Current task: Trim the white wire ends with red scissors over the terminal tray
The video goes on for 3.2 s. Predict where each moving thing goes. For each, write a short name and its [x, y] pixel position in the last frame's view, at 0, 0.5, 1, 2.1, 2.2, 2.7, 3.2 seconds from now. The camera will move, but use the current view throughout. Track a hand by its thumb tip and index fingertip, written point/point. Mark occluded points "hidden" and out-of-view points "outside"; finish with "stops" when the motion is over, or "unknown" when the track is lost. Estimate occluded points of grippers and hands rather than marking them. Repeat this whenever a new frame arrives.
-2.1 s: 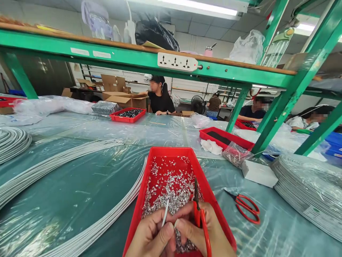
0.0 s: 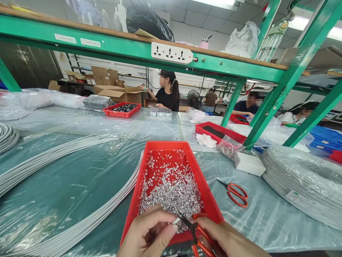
red-handled scissors: [196, 234] [195, 233] [196, 204] [199, 200] [200, 201] [204, 204] [196, 195]
small bunch of white wires: hidden [170, 231] [176, 218] [174, 212] [175, 210] stops
right hand: outside/[189, 237] [201, 255]/[187, 234] [179, 216]/[182, 220] [182, 198]/[180, 214] [179, 202]/[178, 211] [179, 213]/[184, 212] [185, 195]/[191, 218]

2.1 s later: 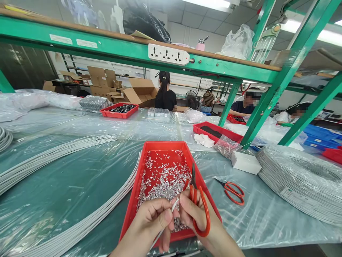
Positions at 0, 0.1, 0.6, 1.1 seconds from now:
right hand: [179, 196]/[177, 212] [177, 200]/[175, 209] [177, 211]/[181, 210] [182, 194]/[188, 216]

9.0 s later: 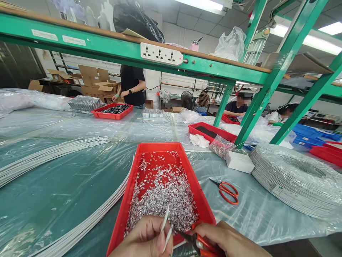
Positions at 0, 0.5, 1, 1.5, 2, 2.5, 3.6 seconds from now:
red-handled scissors: hidden [193, 208] [198, 207] [193, 206] [194, 206] [199, 211] [201, 211]
small bunch of white wires: hidden [172, 226] [172, 219] [166, 215] [167, 214] [170, 216] [170, 218]

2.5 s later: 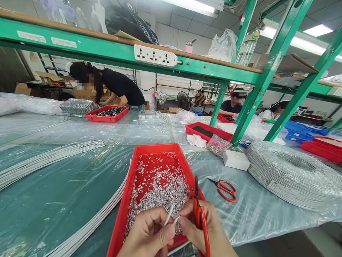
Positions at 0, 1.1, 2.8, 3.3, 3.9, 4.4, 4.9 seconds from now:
red-handled scissors: [198, 211] [200, 211] [188, 222] [186, 225] [187, 225] [198, 219] [182, 201]
small bunch of white wires: [169, 218] [169, 220] [163, 209] [164, 213] [165, 215] [168, 220] [172, 224]
left hand: [178, 224]/[167, 237] [180, 224]/[170, 237] [165, 212]/[166, 216] [166, 213]/[167, 218] [172, 216]/[164, 220] unknown
right hand: [176, 222]/[179, 222] [178, 223]/[187, 221] [189, 246]/[183, 223] [186, 249]/[180, 230] [188, 249]/[182, 226] [195, 232]/[190, 209] [179, 207]/[186, 238]

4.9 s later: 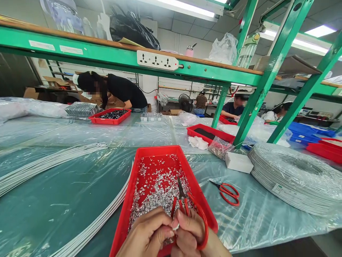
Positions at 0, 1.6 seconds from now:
red-handled scissors: [184, 204] [196, 210]
small bunch of white wires: [174, 227] [171, 220]
right hand: [181, 210]/[188, 242] [176, 218]/[180, 221]

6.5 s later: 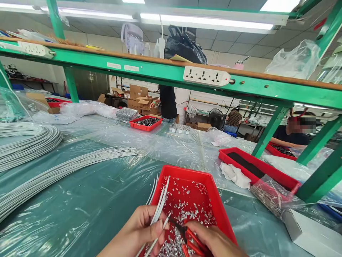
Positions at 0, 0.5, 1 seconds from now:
small bunch of white wires: [158, 218] [157, 251] outside

